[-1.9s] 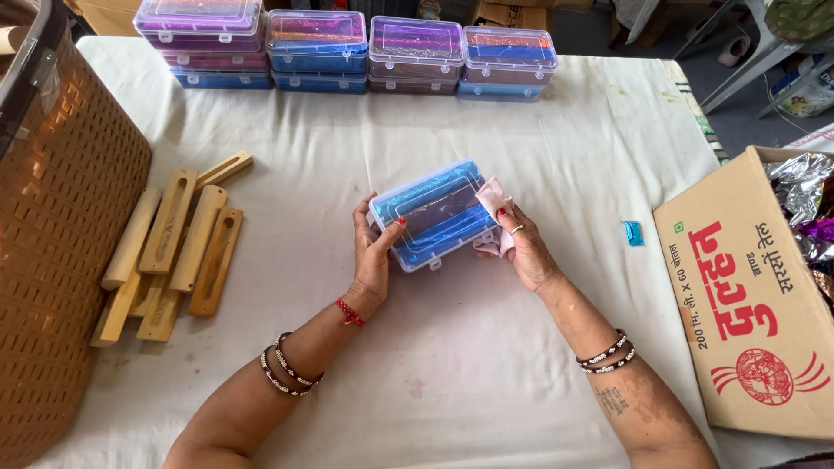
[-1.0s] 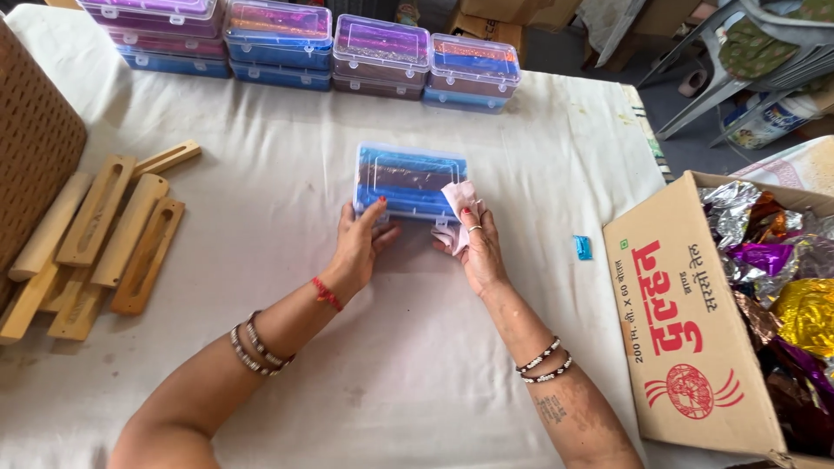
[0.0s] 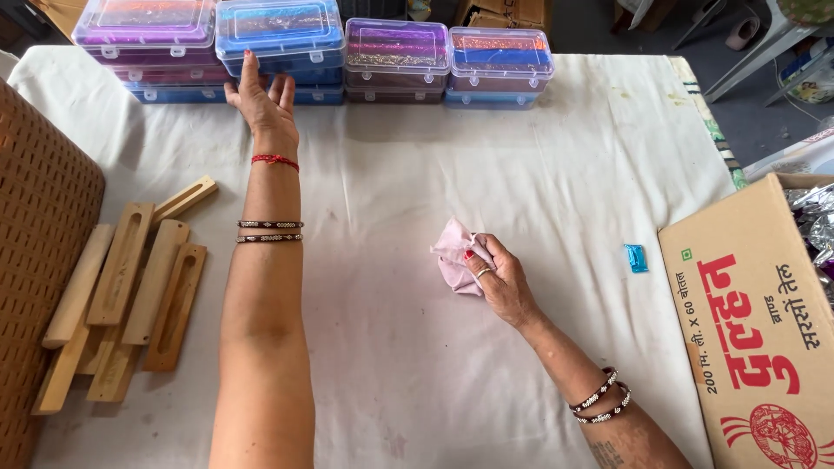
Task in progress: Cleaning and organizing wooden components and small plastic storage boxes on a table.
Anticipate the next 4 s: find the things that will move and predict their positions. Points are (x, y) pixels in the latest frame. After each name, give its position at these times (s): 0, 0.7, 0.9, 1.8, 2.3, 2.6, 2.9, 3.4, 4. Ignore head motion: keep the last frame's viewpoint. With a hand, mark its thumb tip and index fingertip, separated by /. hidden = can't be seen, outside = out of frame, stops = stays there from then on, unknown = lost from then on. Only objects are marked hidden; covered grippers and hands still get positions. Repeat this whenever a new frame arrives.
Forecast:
pink cloth: (457, 257) (459, 254) (459, 254) (449, 264) (436, 268) (443, 267) (449, 269) (446, 270) (440, 271)
pale rounded wooden piece: (155, 281) (155, 281) (155, 281) (155, 281) (155, 281) (155, 281) (155, 281) (155, 281) (179, 249)
left hand: (253, 55)/(227, 81) (356, 92)/(317, 31) (345, 110)/(304, 60) (353, 217)/(340, 180) (431, 391)/(430, 333) (435, 401)/(439, 342) (432, 402)/(441, 348) (408, 364)/(415, 325) (239, 257)/(207, 228)
right hand: (469, 253)/(466, 244) (469, 252)/(467, 244) (468, 253)/(466, 244) (459, 258)/(455, 250) (452, 255)/(443, 255) (470, 252)/(450, 245) (476, 256)/(456, 246) (472, 260)/(457, 247) (460, 259)/(449, 251)

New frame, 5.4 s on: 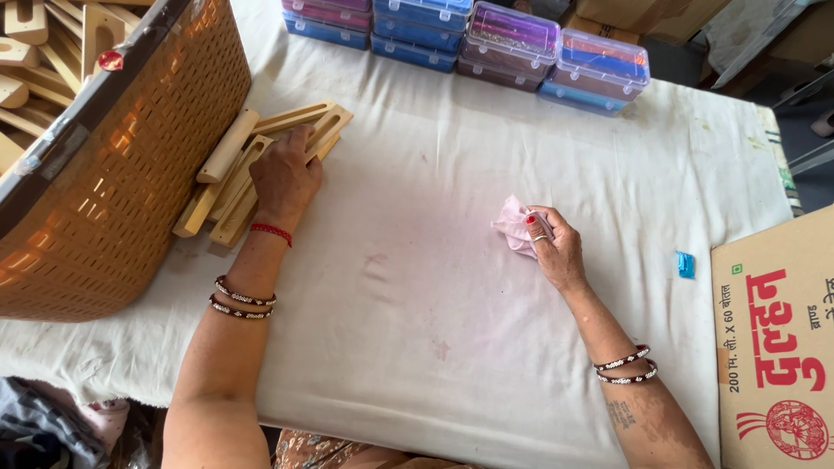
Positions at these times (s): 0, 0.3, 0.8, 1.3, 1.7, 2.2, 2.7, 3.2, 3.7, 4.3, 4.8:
pink cloth: (515, 225) (512, 224) (512, 223) (512, 224) (508, 228) (518, 221) (473, 250) (484, 248) (536, 222) (528, 223) (523, 220)
light slotted wooden piece: (313, 138) (387, 153) (407, 213) (355, 143) (477, 254) (491, 258) (460, 260) (459, 259) (495, 243) stops
dark brown slotted wooden piece: hidden hidden (414, 222) (352, 150) (341, 167) stops
left hand: (314, 156)/(308, 129) (386, 173)/(390, 157) (394, 251)/(406, 200) (349, 173)/(331, 157) (459, 260)/(456, 245) (465, 276)/(453, 258) (465, 281)/(463, 249) (461, 279)/(458, 246) (466, 266)/(453, 251) (474, 266)/(471, 249) (466, 271)/(465, 245)
right hand: (528, 217)/(525, 214) (525, 217)/(523, 214) (526, 216)/(524, 213) (525, 217)/(524, 213) (519, 247)/(523, 228) (535, 228)/(534, 218) (472, 258)/(475, 231) (492, 246)/(507, 231) (544, 221)/(549, 213) (539, 225)/(545, 209) (530, 230)/(529, 210)

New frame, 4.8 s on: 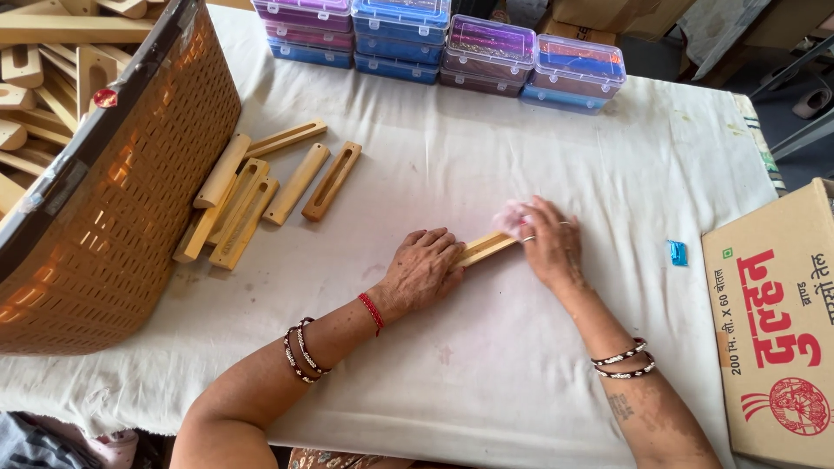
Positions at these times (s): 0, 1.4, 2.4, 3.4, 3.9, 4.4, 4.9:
pink cloth: (513, 219) (513, 228) (460, 258) (495, 232) stops
light slotted wooden piece: (483, 246) (479, 239) (498, 227) (467, 245) stops
left hand: (461, 273)/(458, 247) (459, 252)/(462, 234) (451, 279)/(462, 246) (470, 263)/(472, 230) outside outside (457, 402)/(485, 390)
right hand: (522, 228)/(519, 209) (538, 244)/(518, 208) (484, 267)/(462, 232) (523, 242)/(510, 214) stops

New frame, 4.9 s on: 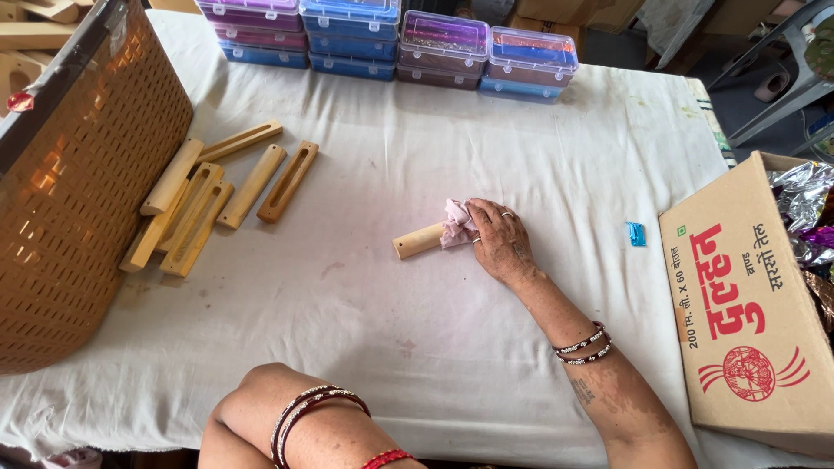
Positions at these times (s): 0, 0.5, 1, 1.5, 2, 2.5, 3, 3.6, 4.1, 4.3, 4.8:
pink cloth: (457, 224) (458, 224) (459, 224) (458, 224) (464, 225) (450, 229) (506, 196) (497, 200) (467, 214) (507, 195) (493, 209)
light slotted wooden piece: (427, 238) (428, 238) (428, 239) (427, 238) (433, 237) (511, 220) (466, 214) (467, 217) (452, 222) (469, 215) (465, 222)
left hand: (418, 394)/(445, 380) (390, 410)/(416, 395) outside (428, 340)/(432, 285) (415, 255)/(407, 228) (442, 245)/(444, 217) (446, 232)/(443, 219) (452, 255)/(456, 213) (443, 239)/(440, 222) stops
right hand: (482, 236)/(470, 202) (484, 237)/(471, 202) (484, 238)/(470, 204) (476, 233)/(469, 204) (484, 234)/(474, 203) (470, 244)/(458, 213) (527, 210)/(521, 189) (514, 219)/(511, 188) (495, 219)/(479, 192) (529, 212)/(521, 186) (513, 214)/(507, 195)

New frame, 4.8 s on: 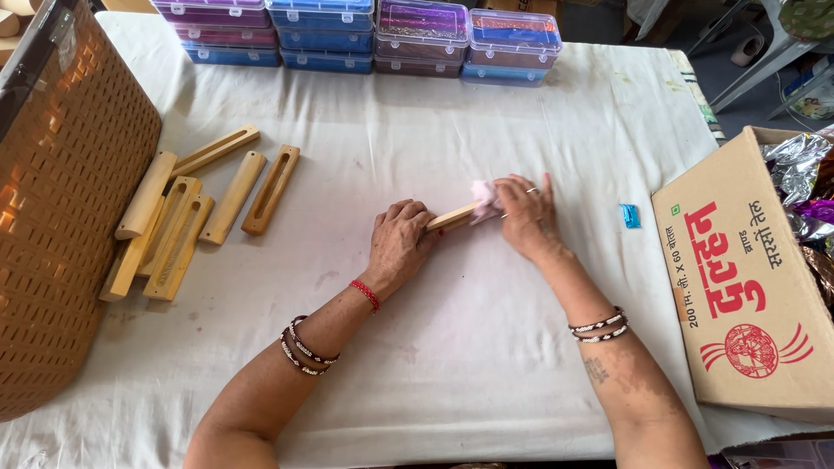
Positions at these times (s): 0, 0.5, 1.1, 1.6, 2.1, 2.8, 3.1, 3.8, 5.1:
pink cloth: (483, 201) (450, 220) (446, 228) (439, 226) (490, 190) (477, 200) (467, 202) (435, 228) (435, 228)
light slotted wooden piece: (456, 216) (437, 225) (499, 198) (499, 198) (457, 209) (455, 213) (444, 224) (486, 200) (487, 202)
left hand: (437, 236)/(433, 222) (435, 242)/(437, 224) (439, 248)/(438, 220) (438, 228)/(432, 225) (437, 217)/(429, 198) (433, 238)/(433, 223) (435, 239)/(436, 221) (434, 244)/(427, 211) (428, 221)/(429, 191)
right hand: (504, 204)/(496, 186) (471, 216)/(462, 205) (457, 228)/(450, 201) (468, 224)/(447, 204) (512, 209)/(502, 180) (500, 206)/(488, 178) (489, 204)/(477, 184) (463, 236)/(437, 207) (459, 225)/(444, 200)

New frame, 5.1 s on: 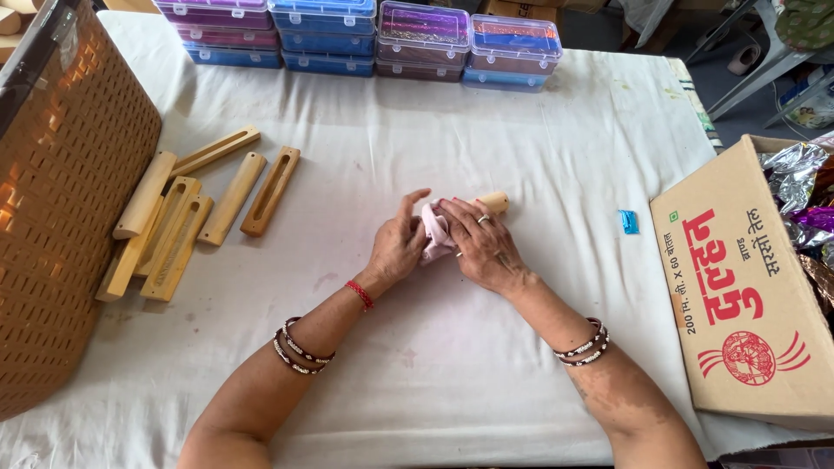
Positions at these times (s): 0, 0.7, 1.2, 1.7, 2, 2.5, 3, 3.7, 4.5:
pink cloth: (435, 231) (465, 204) (498, 192) (474, 207) (462, 208) (502, 191) (480, 210) (449, 221) (493, 193)
light slotted wooden piece: (487, 206) (448, 221) (460, 213) (452, 220) (445, 225) (461, 215) (454, 226) (436, 228) (460, 212)
left hand: (428, 223)/(430, 194) (428, 241)/(432, 218) (433, 240)/(431, 225) (435, 242)/(432, 227) (434, 244)/(431, 226) (437, 239)/(432, 224) (434, 235)/(426, 223) (430, 231)/(426, 219) (438, 228)/(430, 227)
right hand: (459, 228)/(445, 203) (493, 210)/(487, 192) (520, 202)/(506, 179) (497, 211)/(482, 190) (488, 204)/(484, 187) (524, 203)/(516, 182) (503, 212)/(488, 195) (471, 222)/(451, 199) (513, 206)/(495, 175)

